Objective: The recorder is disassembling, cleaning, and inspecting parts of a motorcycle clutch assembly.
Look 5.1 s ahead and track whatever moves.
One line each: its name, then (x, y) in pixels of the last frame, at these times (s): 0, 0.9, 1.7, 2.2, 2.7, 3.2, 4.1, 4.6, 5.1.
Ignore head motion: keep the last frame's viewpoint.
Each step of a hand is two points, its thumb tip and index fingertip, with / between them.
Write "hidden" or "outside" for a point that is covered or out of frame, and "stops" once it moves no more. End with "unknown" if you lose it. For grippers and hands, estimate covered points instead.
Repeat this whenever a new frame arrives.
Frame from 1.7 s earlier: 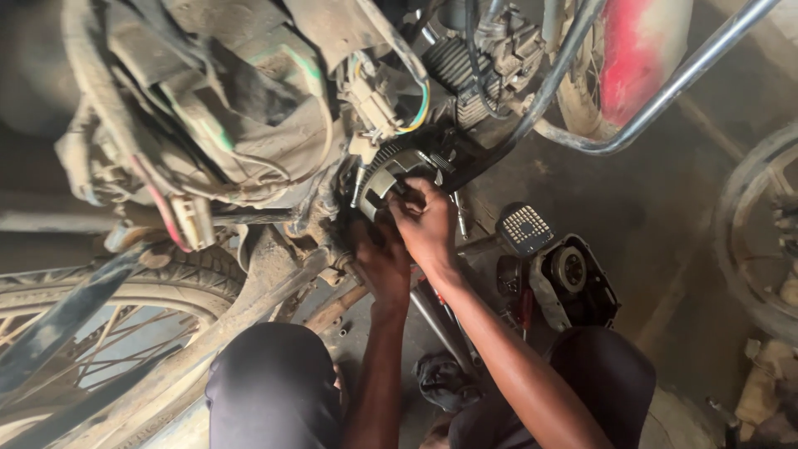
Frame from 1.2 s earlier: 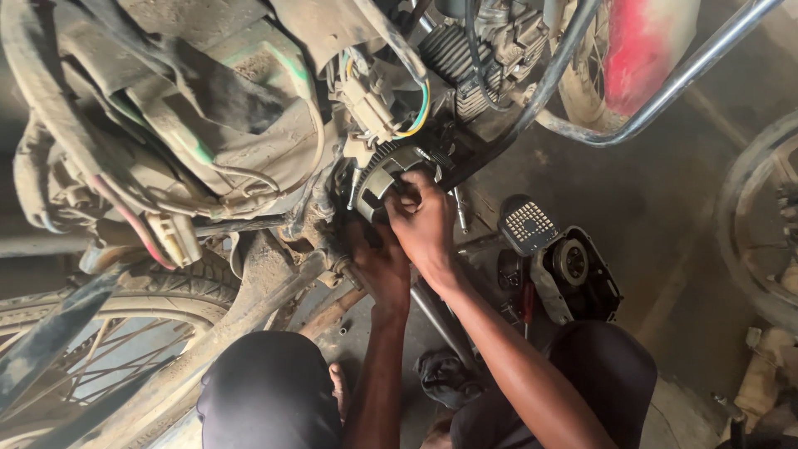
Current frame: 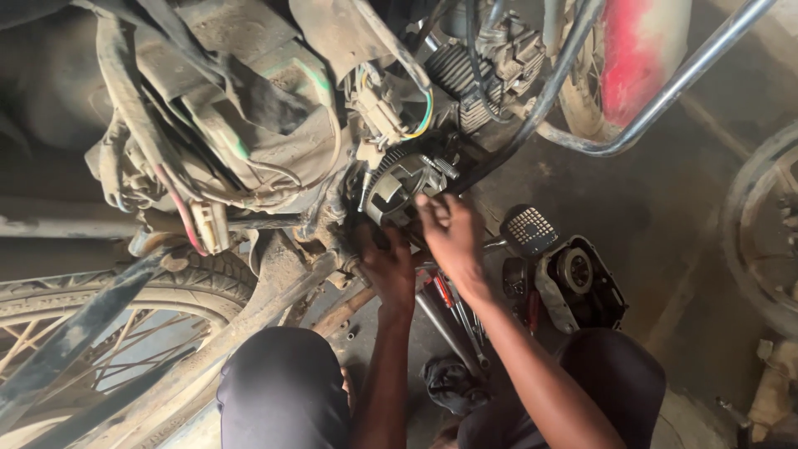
clutch hub with stacked friction plates: (576, 269) (576, 269) (576, 269) (576, 269) (576, 269) (551, 261) (608, 261) (561, 332) (412, 389)
silver clutch pressure plate: hidden hidden hidden hidden hidden hidden hidden (533, 320) (388, 390)
left hand: (389, 224)/(378, 224) (386, 227)/(372, 220) (386, 230)/(383, 233) (402, 269)/(372, 255) (483, 376)/(468, 373) (475, 383)/(466, 373) (497, 369)/(492, 363) (490, 393)/(478, 361) (375, 396)/(382, 351)
right hand: (416, 198)/(422, 199) (422, 187)/(421, 188) (431, 192)/(430, 195) (498, 222)/(492, 224) (650, 235)/(641, 249) (542, 257)/(560, 250) (597, 247)/(603, 253) (563, 298)/(575, 282) (416, 397)/(410, 362)

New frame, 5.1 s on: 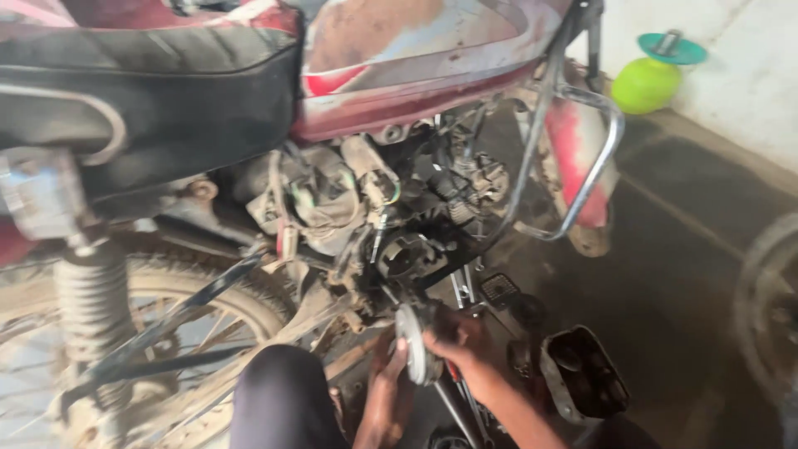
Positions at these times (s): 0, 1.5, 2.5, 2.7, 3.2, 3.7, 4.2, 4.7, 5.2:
clutch hub with stacked friction plates: (426, 340) (411, 323) (404, 334) (402, 326) (407, 332) (408, 332) (410, 332) (409, 333) (395, 330)
silver clutch pressure plate: (410, 343) (400, 323) (403, 330) (405, 322) (414, 328) (415, 328) (417, 329) (417, 329) (411, 326)
left hand: (401, 343)/(408, 326) (391, 318)/(392, 311) (367, 329)/(396, 307) (363, 324)/(394, 299) (376, 321)/(405, 305) (375, 319)/(406, 305) (374, 321)/(409, 308) (388, 317)/(413, 306) (392, 307)/(379, 296)
right hand: (428, 339)/(425, 324) (423, 320)/(424, 295) (403, 346)/(421, 291) (399, 355)/(413, 284) (407, 364)/(402, 295) (409, 361)/(406, 292) (409, 361)/(404, 292) (414, 366)/(407, 296) (413, 321)/(403, 314)

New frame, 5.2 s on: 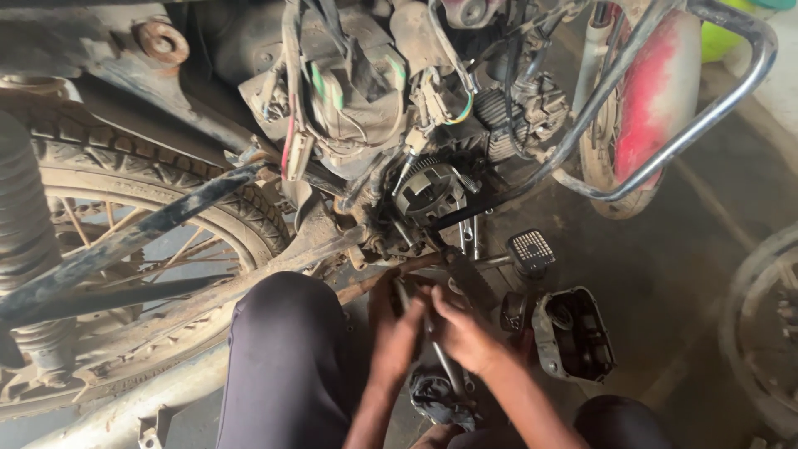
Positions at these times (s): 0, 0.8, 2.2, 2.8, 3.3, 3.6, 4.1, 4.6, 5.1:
clutch hub with stacked friction plates: (411, 312) (422, 307) (425, 325) (429, 319) (404, 312) (406, 310) (422, 318) (437, 322) (439, 323)
silver clutch pressure plate: (431, 312) (436, 305) (508, 282) (517, 274) (501, 283) (500, 281) (513, 278) stops
left hand: (418, 288)/(400, 267) (454, 312)/(409, 267) (379, 290)/(428, 269) (387, 288)/(439, 267) (360, 296)/(399, 269) (363, 295)/(408, 267) (372, 296)/(423, 258) (384, 290)/(419, 274) (382, 293)/(430, 290)
right hand: (436, 307)/(421, 292) (459, 285)/(433, 285) (580, 254)/(499, 242) (556, 253)/(534, 254) (535, 268)/(528, 270) (528, 275)/(547, 275) (551, 276)/(555, 258) (432, 380)/(445, 280) (421, 369)/(444, 269)

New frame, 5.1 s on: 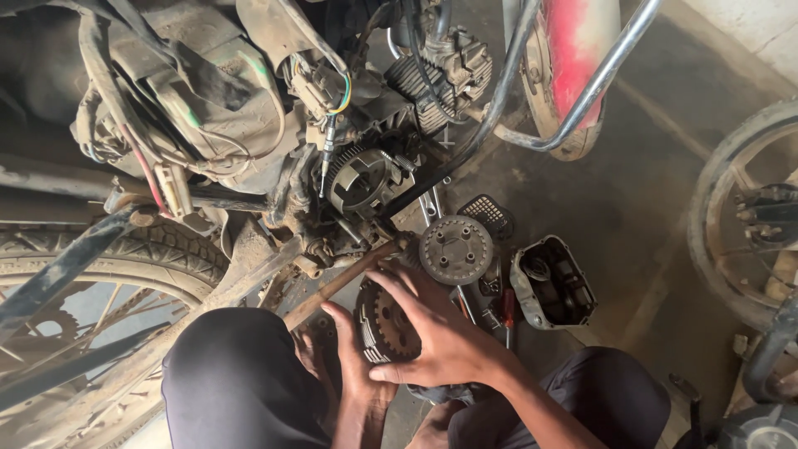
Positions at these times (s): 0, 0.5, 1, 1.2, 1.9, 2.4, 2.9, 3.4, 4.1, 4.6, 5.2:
clutch hub with stacked friction plates: (390, 322) (394, 320) (408, 313) (411, 313) (410, 308) (415, 307) (419, 304) stops
left hand: (326, 309)/(379, 286) (329, 309)/(387, 284) (359, 305)/(393, 276) (369, 312)/(390, 269) (373, 309)/(391, 269) (377, 304)/(393, 271) (395, 312)/(399, 268) (395, 307)/(394, 274) (396, 311)/(395, 273) (395, 305)/(395, 271) (397, 301)/(396, 271)
right hand: (376, 383)/(372, 268) (386, 374)/(375, 269) (402, 365)/(386, 264) (404, 368)/(388, 264) (396, 364)/(385, 263) (401, 360)/(389, 261) (412, 354)/(397, 259) (408, 351)/(397, 257) (416, 353)/(400, 259) (406, 351)/(401, 251) (409, 345)/(402, 254)

